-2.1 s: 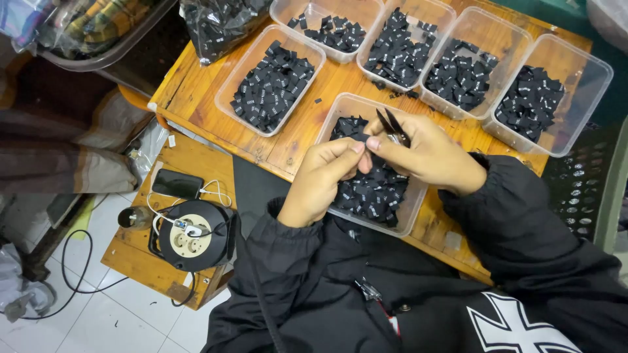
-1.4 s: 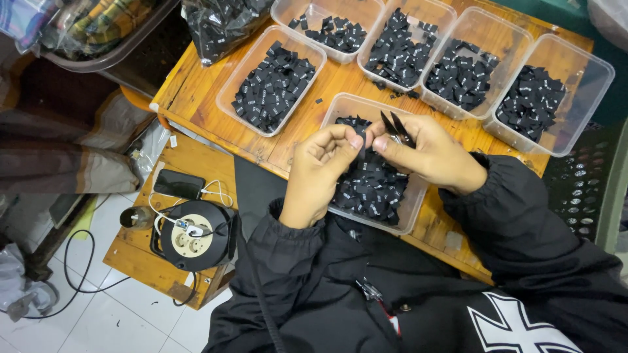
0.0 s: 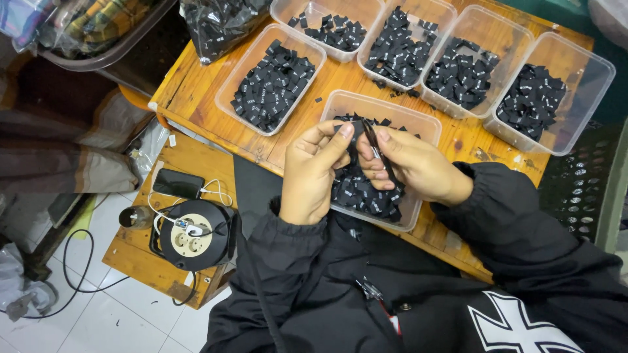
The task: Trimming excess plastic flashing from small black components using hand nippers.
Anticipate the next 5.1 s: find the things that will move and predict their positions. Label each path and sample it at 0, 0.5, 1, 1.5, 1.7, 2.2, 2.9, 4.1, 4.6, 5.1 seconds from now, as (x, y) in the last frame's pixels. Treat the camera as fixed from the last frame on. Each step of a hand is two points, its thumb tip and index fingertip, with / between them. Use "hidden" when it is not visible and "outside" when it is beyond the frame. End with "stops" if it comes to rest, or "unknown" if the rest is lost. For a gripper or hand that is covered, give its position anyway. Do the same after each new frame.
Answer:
black thread nippers: (377, 149) (381, 148) (381, 147) (381, 148) (381, 148) (415, 115) (420, 41) (415, 170) (479, 206) (461, 204)
wide clear plastic tub of black labels: (373, 165) (373, 165) (373, 165) (373, 165) (373, 165) (373, 165) (373, 165) (373, 165) (380, 158) (383, 152)
left hand: (350, 127)/(352, 124) (361, 123)/(362, 126) (361, 124)/(361, 128) (361, 124)/(361, 123) (361, 124)/(360, 123) (355, 129)/(361, 122) (295, 109)/(357, 103) (351, 144)/(351, 154) (349, 145)/(356, 155) (359, 145)/(349, 156)
right hand: (378, 130)/(361, 159) (380, 123)/(369, 155) (381, 122)/(372, 155) (379, 124)/(373, 157) (380, 124)/(374, 157) (405, 112)/(381, 111) (411, 39)/(414, 42) (397, 164)/(398, 150) (485, 203)/(481, 171) (475, 207)/(464, 173)

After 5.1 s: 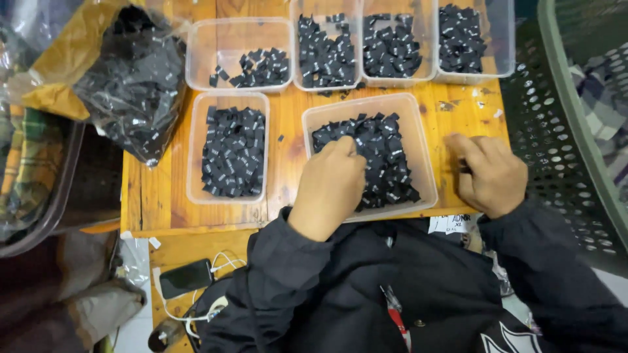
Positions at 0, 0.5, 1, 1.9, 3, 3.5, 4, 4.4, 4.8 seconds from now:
black thread nippers: (462, 167) (457, 170) (454, 173) (454, 197) (417, 165) (421, 153) (413, 156) (418, 149) (416, 150)
wide clear plastic tub of black labels: (370, 159) (374, 154) (371, 161) (374, 178) stops
left hand: (348, 167)/(346, 182) (373, 177)/(362, 175) (369, 189)/(369, 184) (395, 209)/(397, 212) (367, 169)/(373, 166) (353, 176)/(362, 155) (356, 196)/(371, 184) (367, 158)/(374, 138) (365, 157)/(372, 141)
right hand: (475, 163)/(449, 139) (458, 159)/(447, 145) (458, 163)/(446, 146) (421, 198)/(413, 180) (384, 171)/(387, 162) (395, 151)/(389, 139) (386, 158)/(383, 147) (391, 150)/(386, 135) (387, 154)/(385, 151)

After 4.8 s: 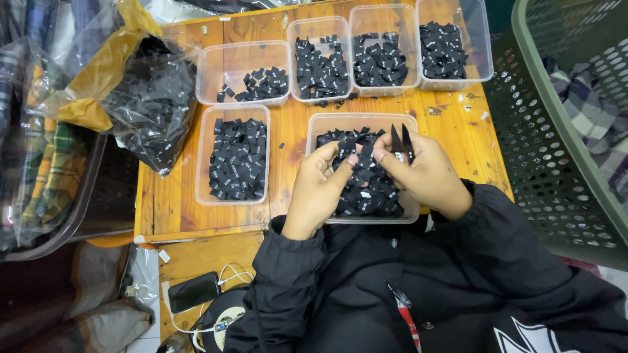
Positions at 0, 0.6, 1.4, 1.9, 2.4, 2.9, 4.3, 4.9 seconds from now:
black thread nippers: (402, 146) (405, 144) (412, 146) (406, 149) (395, 165) (384, 169) (386, 170) (399, 153)
small black label: (368, 151) (371, 150) (373, 162) (370, 165) (367, 154) stops
handful of black labels: (343, 150) (342, 161) (343, 173) (341, 173) (332, 166) stops
left hand: (356, 154)/(362, 139) (371, 159)/(366, 144) (374, 169)/(372, 165) (371, 172)/(368, 168) (361, 157)/(359, 150) (364, 154)/(364, 147) stops
right hand: (377, 151)/(374, 149) (382, 145)/(376, 143) (377, 148)/(379, 139) (380, 150)/(374, 147) (391, 146)/(373, 169) (382, 151)/(373, 180) (380, 147)/(380, 178) (394, 130)/(377, 151)

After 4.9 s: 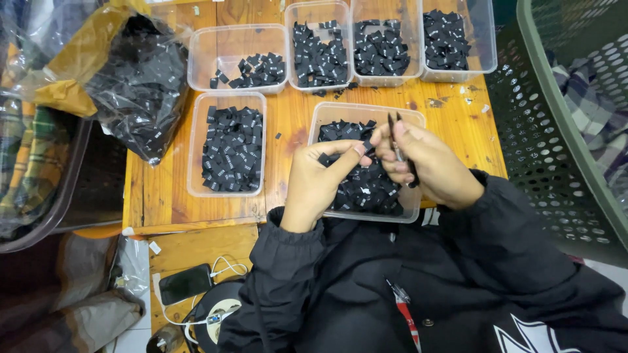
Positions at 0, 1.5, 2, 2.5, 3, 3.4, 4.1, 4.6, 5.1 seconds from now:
black thread nippers: (400, 145) (399, 147) (409, 133) (313, 99) (253, 94) (346, 119) (382, 135) (370, 143) (363, 149)
small black label: (368, 147) (366, 145) (372, 146) (286, 126) hidden hidden hidden hidden hidden
handful of black labels: (329, 159) (326, 158) (331, 158) (332, 171) (300, 194) (304, 177) (319, 175) (325, 176) (327, 173)
left hand: (362, 147)/(366, 138) (359, 143)/(362, 137) (363, 145)/(368, 137) (355, 159)/(364, 163) (312, 170)/(333, 174) (277, 150)/(316, 134) (270, 145)/(328, 122) (271, 155)/(334, 128) (267, 152)/(334, 126)
right hand: (396, 121)/(378, 143) (398, 118)/(379, 146) (383, 143)/(380, 136) (292, 127)/(292, 119) (239, 108)/(245, 104) (313, 127)/(316, 133) (360, 142)/(358, 137) (346, 152)/(340, 138) (337, 155)/(328, 146)

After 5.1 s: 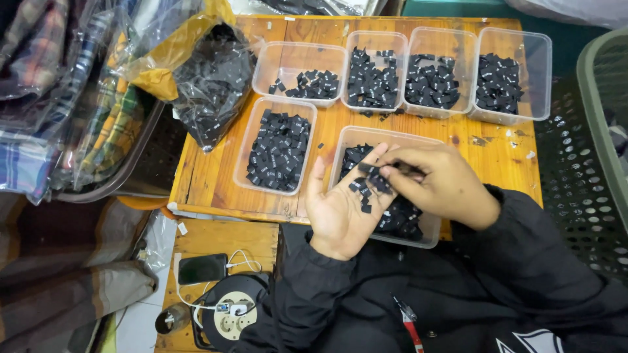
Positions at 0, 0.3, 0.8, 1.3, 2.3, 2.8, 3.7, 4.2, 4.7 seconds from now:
black thread nippers: (409, 171) (425, 160) (422, 160) (390, 182) hidden hidden (421, 190) stops
handful of black labels: (369, 186) (373, 182) (360, 184) (360, 198) hidden hidden hidden hidden hidden
small black label: hidden hidden hidden hidden (403, 182) (396, 186) (391, 187) stops
left hand: (318, 157)/(384, 144) (322, 160)/(384, 147) (318, 165)/(373, 143) (331, 169)/(368, 146) (395, 192)/(397, 174) (390, 186)/(397, 178) (391, 193)/(388, 180) stops
right hand: (383, 171)/(377, 161) (401, 160)/(399, 153) (399, 166)/(389, 146) (365, 192)/(362, 182) (413, 200)/(404, 200) (400, 202)/(384, 192) (408, 180)/(397, 191) (409, 182)/(398, 193) (407, 184)/(400, 196)

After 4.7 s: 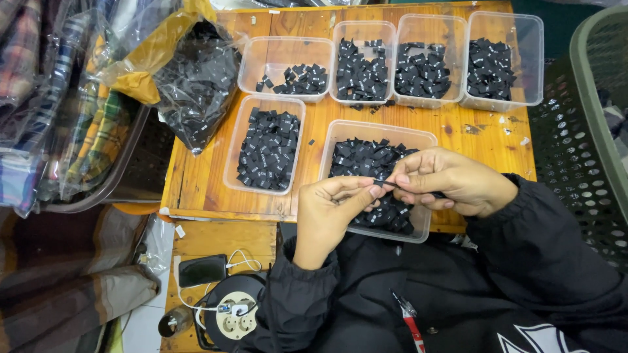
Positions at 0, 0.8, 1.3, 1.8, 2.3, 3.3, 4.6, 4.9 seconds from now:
black thread nippers: (410, 188) (412, 190) (410, 191) (407, 191) (406, 191) (409, 161) (429, 181) (420, 193)
small black label: (379, 183) (381, 185) (382, 187) (383, 188) (383, 187) (380, 181) (395, 190) (378, 181)
left hand: (380, 189)/(377, 178) (381, 193)/(379, 181) (382, 196)/(379, 183) (383, 195)/(380, 183) (382, 196)/(380, 184) (379, 191)/(377, 171) (392, 195)/(375, 168) (375, 187)/(364, 176)
right hand: (395, 179)/(389, 192) (399, 180)/(392, 194) (395, 182)/(397, 197) (393, 183)/(395, 198) (392, 184)/(395, 199) (411, 159)/(394, 175) (401, 182)/(396, 177) (423, 173)/(391, 192)

